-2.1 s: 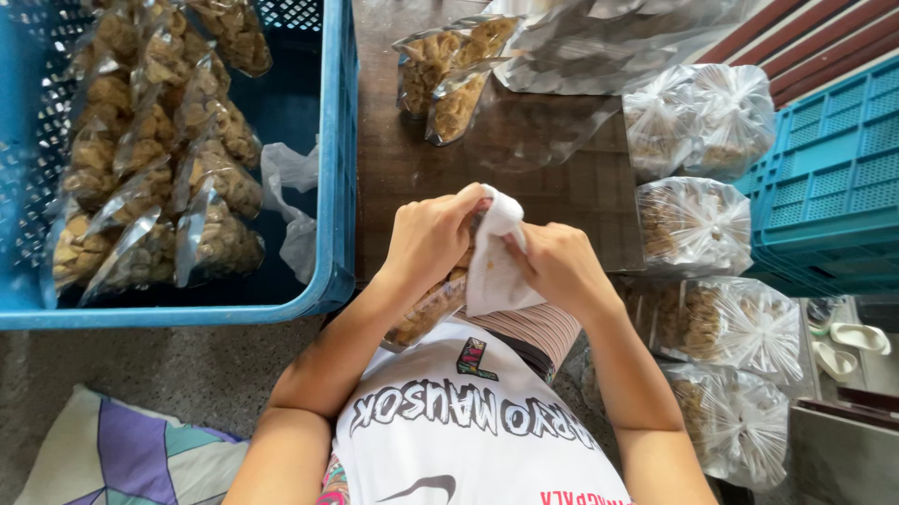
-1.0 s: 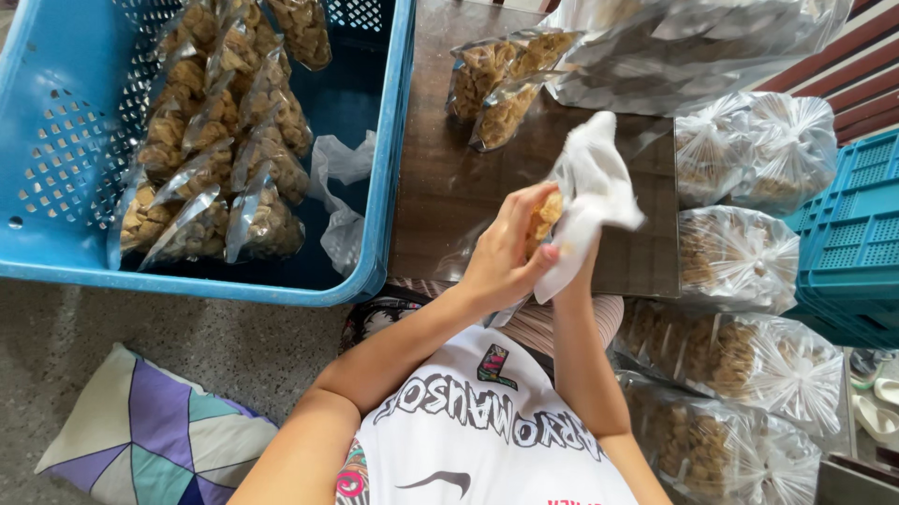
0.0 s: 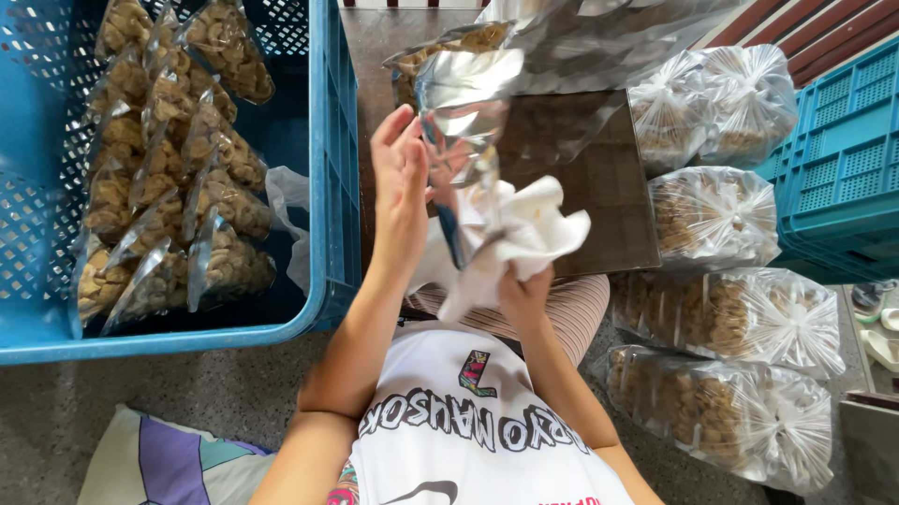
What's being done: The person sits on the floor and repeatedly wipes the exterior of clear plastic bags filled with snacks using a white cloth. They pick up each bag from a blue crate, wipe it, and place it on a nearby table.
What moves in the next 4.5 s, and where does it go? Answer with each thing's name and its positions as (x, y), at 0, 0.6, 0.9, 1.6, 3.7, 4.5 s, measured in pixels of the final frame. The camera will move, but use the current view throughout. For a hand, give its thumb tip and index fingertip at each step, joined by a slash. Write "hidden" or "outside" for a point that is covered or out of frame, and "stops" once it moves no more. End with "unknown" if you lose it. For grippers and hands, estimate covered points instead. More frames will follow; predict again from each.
white cloth: (517, 238) (510, 212) (489, 245) (530, 248) (440, 224) (556, 259)
clear snack pouch: (464, 140) (492, 162) (518, 153) (494, 128) (485, 102) (485, 102)
clear snack pouch: (229, 49) (229, 49) (229, 49) (229, 49) (206, 45) (462, 281)
left hand: (410, 157)/(405, 120) (497, 170)/(486, 138) (551, 128)/(529, 91) (504, 107)/(508, 100) outside/(34, 1) (491, 214)/(484, 206)
right hand: (502, 264)/(500, 244) (504, 221)/(509, 198) (512, 239)/(503, 232) (572, 238)/(545, 227) (445, 223)/(439, 189) (562, 264)/(547, 237)

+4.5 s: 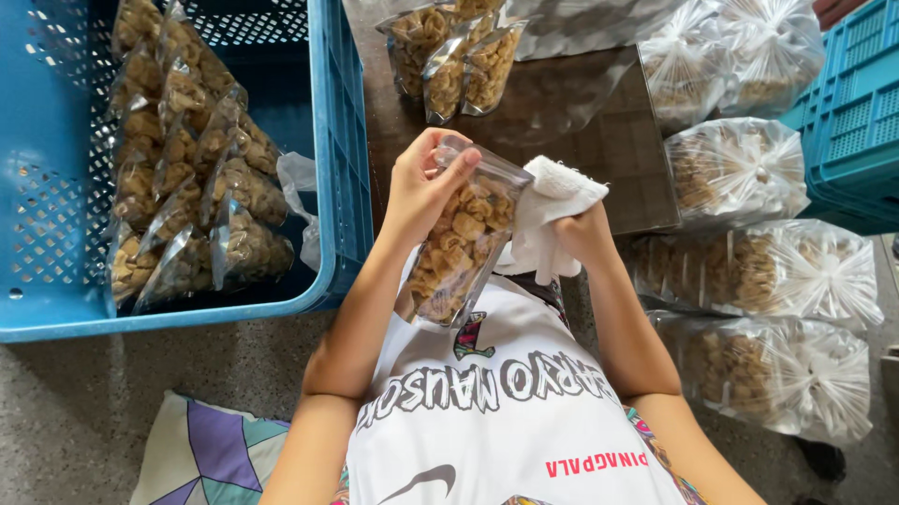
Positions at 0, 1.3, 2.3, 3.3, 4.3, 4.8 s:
white cloth: (553, 208) (498, 190) (489, 167) (504, 187) (503, 153) (504, 165)
clear snack pouch: (461, 238) (449, 268) (422, 227) (441, 220) (474, 108) (455, 126)
left hand: (474, 153)/(469, 148) (464, 168)/(468, 157) (408, 132)/(413, 130) (426, 131)/(435, 121) (477, 119)/(460, 73) (437, 145)/(458, 101)
right hand: (560, 212)/(542, 186) (479, 207)/(470, 170) (487, 155)/(494, 114) (520, 177)/(516, 158) (494, 166)/(493, 119) (459, 156)/(461, 152)

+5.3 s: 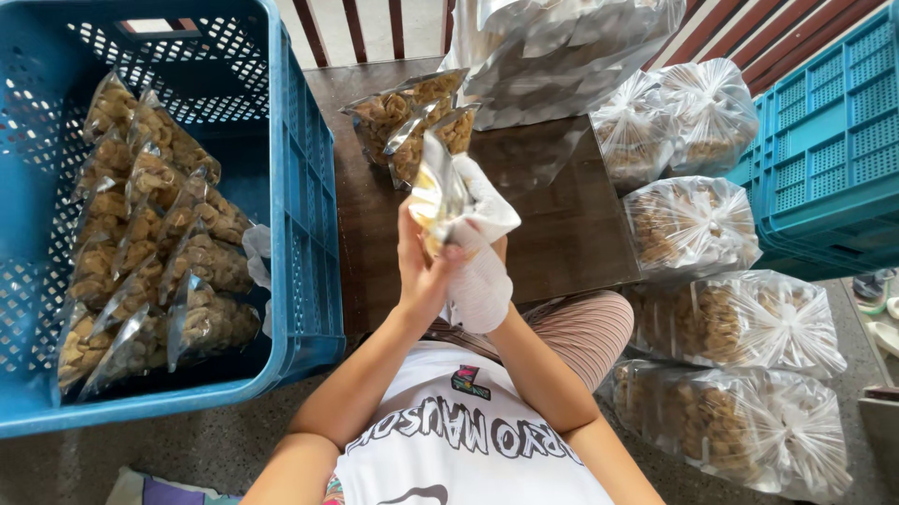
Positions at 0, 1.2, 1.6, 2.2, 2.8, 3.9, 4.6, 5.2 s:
white cloth: (480, 245) (467, 171) (453, 229) (437, 260) (430, 252) (428, 259) (446, 225) (512, 269)
clear snack pouch: (438, 196) (422, 166) (403, 175) (442, 177) (424, 172) stops
clear snack pouch: (214, 213) (214, 213) (214, 213) (214, 213) (214, 213) (190, 222) (309, 247) (424, 305)
left hand: (453, 252)/(430, 199) (421, 210)/(421, 186) (374, 175)/(393, 164) (432, 183)/(424, 153) (418, 222)/(400, 199) (165, 226)/(158, 217) (218, 191)/(226, 197) (443, 223)/(439, 229)
right hand: (431, 235)/(432, 224) (428, 194)/(420, 176) (417, 243)/(427, 221) (429, 214)/(444, 185) (454, 235)/(448, 225) (435, 226)/(412, 221) (452, 215)/(437, 200) (492, 253)/(486, 244)

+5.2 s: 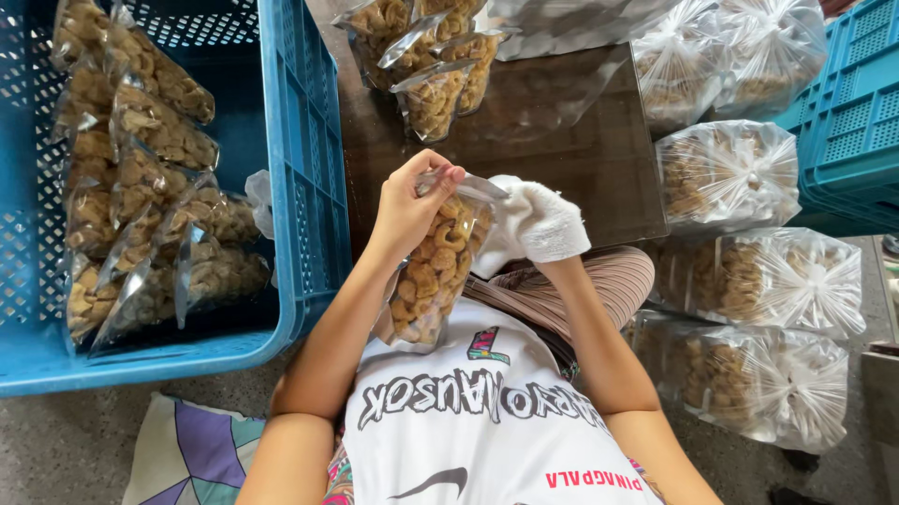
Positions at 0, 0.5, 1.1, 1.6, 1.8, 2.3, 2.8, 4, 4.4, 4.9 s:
white cloth: (534, 224) (511, 196) (530, 222) (529, 219) (561, 194) (482, 225) (517, 207) (496, 118) (506, 149) (471, 210)
clear snack pouch: (435, 264) (442, 277) (442, 275) (446, 274) (458, 268) (444, 285) (463, 255) (468, 170) (462, 123) (430, 102)
left hand: (460, 172)/(455, 178) (458, 191)/(468, 180) (454, 183)/(461, 191) (448, 178)/(453, 189) (457, 178)/(455, 185) (477, 192)/(478, 186) (467, 158)/(467, 166) (491, 180)/(461, 126) (492, 169)/(458, 104) (416, 138)/(407, 113)
right hand: (513, 205)/(507, 195) (466, 196)/(477, 154) (500, 212)/(500, 178) (498, 222)/(504, 189) (539, 187)/(551, 162) (482, 198)/(492, 190) (533, 189)/(542, 187) (491, 127)/(487, 99) (466, 162)/(471, 135) (451, 208)/(471, 171)

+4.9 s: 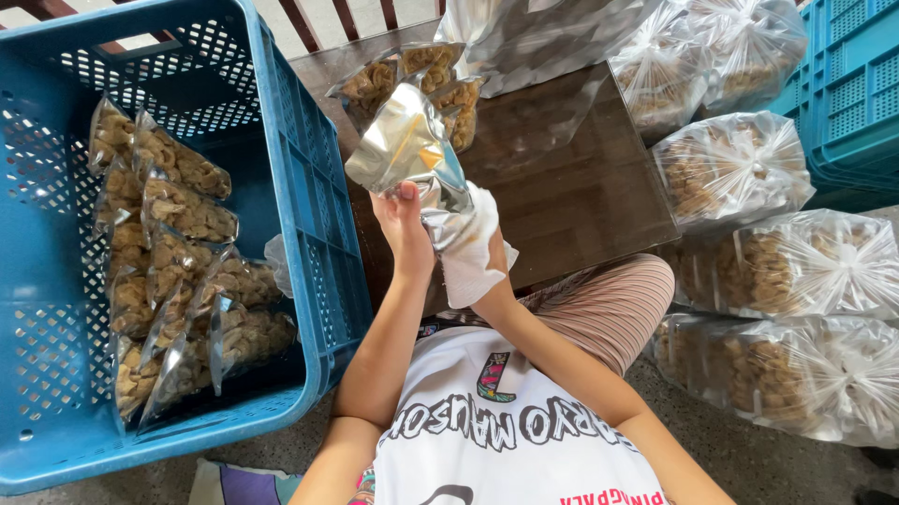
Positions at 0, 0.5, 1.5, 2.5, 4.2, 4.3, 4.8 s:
white cloth: (469, 245) (482, 237) (492, 264) (487, 236) (495, 253) (518, 242) (561, 270)
clear snack pouch: (412, 157) (425, 185) (487, 166) (458, 140) stops
clear snack pouch: (236, 281) (236, 281) (236, 281) (236, 281) (86, 211) (183, 284) (458, 326)
left hand: (405, 190)/(396, 167) (379, 168)/(376, 143) (480, 146)/(476, 131) (421, 300)/(410, 243) outside (89, 286)/(45, 292) (486, 248)/(482, 234)
right hand: (449, 247)/(463, 209) (469, 272)/(469, 243) (514, 238)/(517, 234) (491, 219)/(480, 204) (491, 222)/(490, 186) (515, 220)/(515, 184) (538, 275)/(530, 236)

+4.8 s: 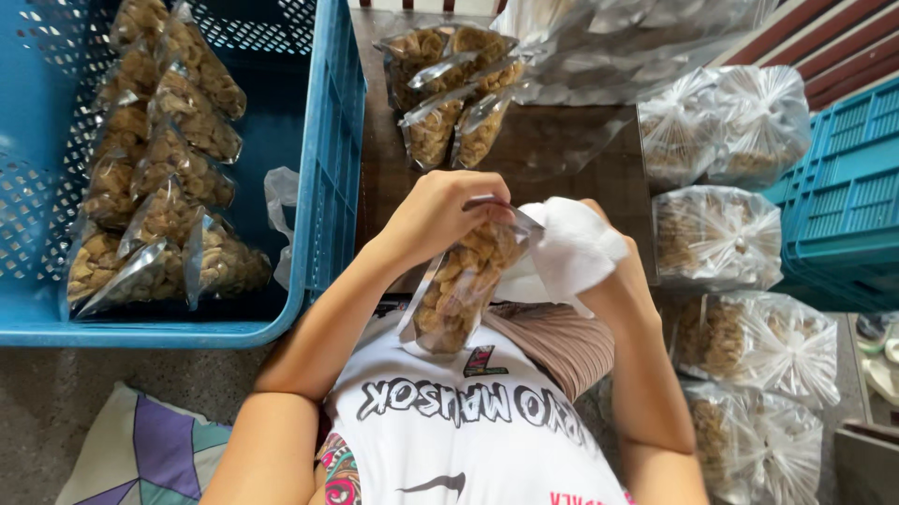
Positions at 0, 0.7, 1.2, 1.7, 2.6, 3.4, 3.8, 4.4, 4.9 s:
white cloth: (569, 252) (550, 207) (500, 199) (500, 223) (517, 240) (540, 234) (537, 240) (563, 192) (544, 192)
clear snack pouch: (464, 278) (472, 267) (463, 291) (473, 294) (477, 297) (486, 282) (466, 268) (491, 223) (485, 244)
left hand: (506, 213)/(506, 199) (481, 189)/(479, 201) (486, 212)/(486, 193) (487, 214)/(501, 202) (499, 225)/(514, 214) (507, 207)/(518, 196) (490, 183)/(492, 178) (472, 128)/(466, 127) (488, 197)/(481, 178)
right hand: (546, 252)/(549, 213) (551, 210)/(546, 191) (506, 248)/(510, 212) (521, 236)/(511, 200) (526, 254)/(520, 219) (540, 232)/(531, 209) (558, 242)/(556, 227) (549, 194)/(549, 177) (531, 192)/(528, 188)

